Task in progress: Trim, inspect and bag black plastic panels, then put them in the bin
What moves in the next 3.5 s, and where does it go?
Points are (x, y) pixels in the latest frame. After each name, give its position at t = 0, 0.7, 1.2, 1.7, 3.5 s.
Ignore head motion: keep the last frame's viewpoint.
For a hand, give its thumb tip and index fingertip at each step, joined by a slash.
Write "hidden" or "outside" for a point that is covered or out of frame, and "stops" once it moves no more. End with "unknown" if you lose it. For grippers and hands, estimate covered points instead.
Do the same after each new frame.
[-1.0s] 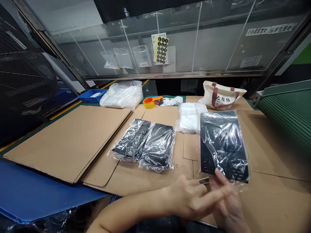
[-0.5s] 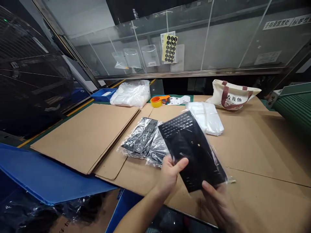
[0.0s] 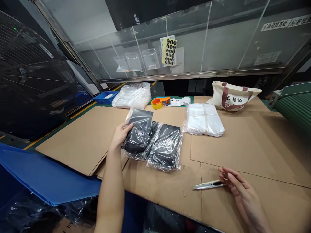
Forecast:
black plastic panel in clear bag: (138, 131) (144, 135) (142, 135) (139, 137) (139, 137)
silver utility knife: (209, 185) (212, 184) (211, 185) (211, 183) (217, 173)
left hand: (135, 123)/(134, 124) (155, 132)/(145, 121) (151, 134)/(143, 125) (167, 140)/(163, 126) (215, 179)/(217, 173)
right hand: (230, 175)/(224, 170) (232, 174)/(227, 169) (224, 175)/(219, 172) (224, 172)/(218, 170) unknown

